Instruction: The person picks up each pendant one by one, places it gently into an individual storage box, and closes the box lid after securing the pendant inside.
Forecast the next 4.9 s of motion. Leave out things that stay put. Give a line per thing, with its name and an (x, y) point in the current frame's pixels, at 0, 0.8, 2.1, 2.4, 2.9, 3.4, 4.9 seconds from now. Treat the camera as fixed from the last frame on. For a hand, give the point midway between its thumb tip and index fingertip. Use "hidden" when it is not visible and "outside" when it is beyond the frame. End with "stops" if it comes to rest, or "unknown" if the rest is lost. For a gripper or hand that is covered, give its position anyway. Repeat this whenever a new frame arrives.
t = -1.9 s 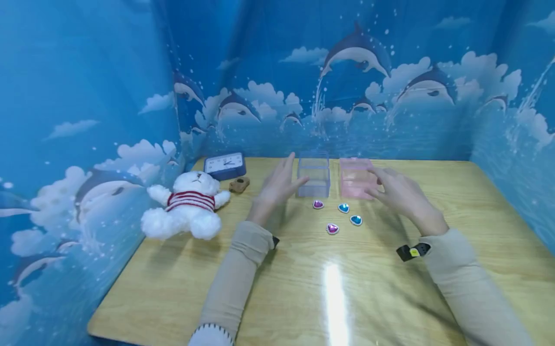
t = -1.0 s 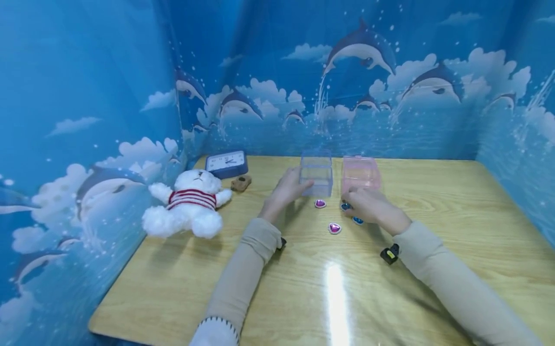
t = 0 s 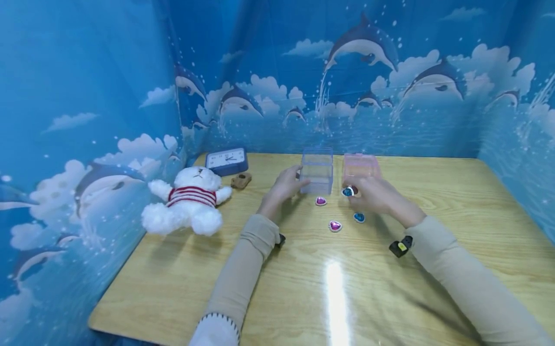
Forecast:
blue heart pendant: (349, 192) (346, 177) (321, 166) (316, 167) (312, 171) (311, 174) (308, 188)
right hand: (346, 195) (342, 176) (319, 167) (315, 168) (309, 172) (306, 174) (335, 164)

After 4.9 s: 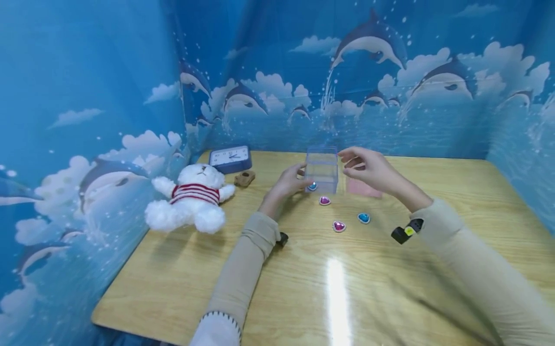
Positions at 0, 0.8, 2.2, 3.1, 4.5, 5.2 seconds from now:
blue heart pendant: (363, 218) (363, 218) (369, 217) (360, 198) (334, 164) (325, 167)
right hand: (340, 164) (357, 214) (361, 222) (356, 201) (330, 166) (322, 168)

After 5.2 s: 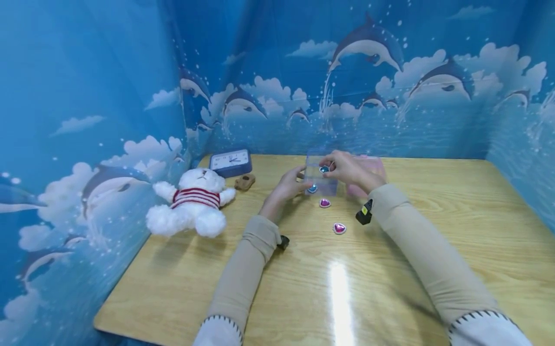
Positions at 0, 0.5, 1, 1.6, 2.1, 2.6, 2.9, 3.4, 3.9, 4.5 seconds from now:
blue heart pendant: (324, 169) (323, 171) (321, 175) (322, 182) stops
left hand: (309, 174) (308, 174) (309, 174) (308, 174) (309, 174) (308, 172) (309, 172) (309, 171) (324, 187) (327, 200)
right hand: (321, 171) (318, 174) (317, 180) (318, 175) (353, 147) (373, 165) (373, 168) (381, 171) (384, 171) unknown

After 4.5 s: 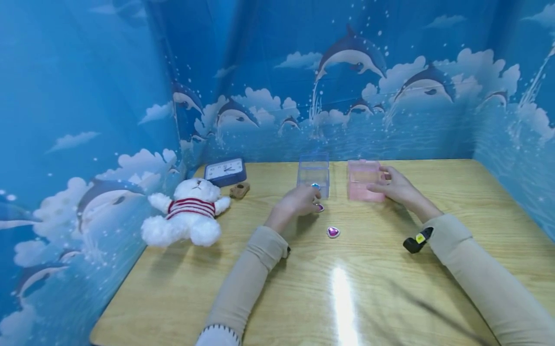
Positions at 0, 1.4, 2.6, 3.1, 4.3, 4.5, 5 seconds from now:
magenta heart pendant: (319, 207) (319, 202) (340, 174) (349, 177) (356, 178) stops
left hand: (321, 204) (320, 207) (344, 175) (351, 178) (359, 179) (359, 181) (356, 184)

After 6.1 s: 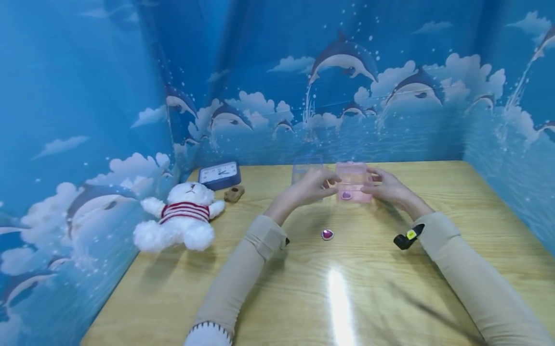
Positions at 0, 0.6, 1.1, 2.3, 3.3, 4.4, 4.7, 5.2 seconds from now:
magenta heart pendant: (327, 235) (327, 235) (328, 233) (327, 232) (342, 210) (346, 187) (350, 181) (356, 178)
left hand: (340, 187) (332, 218) (332, 236) (329, 238) (345, 217) (352, 191) (356, 183) (360, 179)

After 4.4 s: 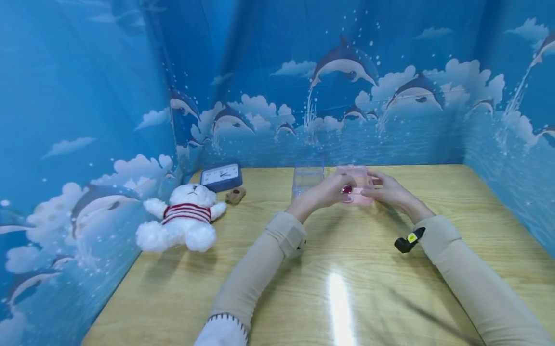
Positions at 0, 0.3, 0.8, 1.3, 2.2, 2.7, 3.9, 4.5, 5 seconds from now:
magenta heart pendant: (347, 189) (351, 184) (356, 181) (358, 185) (357, 194) stops
left hand: (353, 194) (357, 186) (360, 182) (360, 189) (347, 161) (341, 159) (343, 159) (347, 169) (349, 178)
right hand: (365, 180) (366, 182) (365, 182) (364, 182) (372, 163) (369, 159) (371, 156) (366, 168) (364, 177)

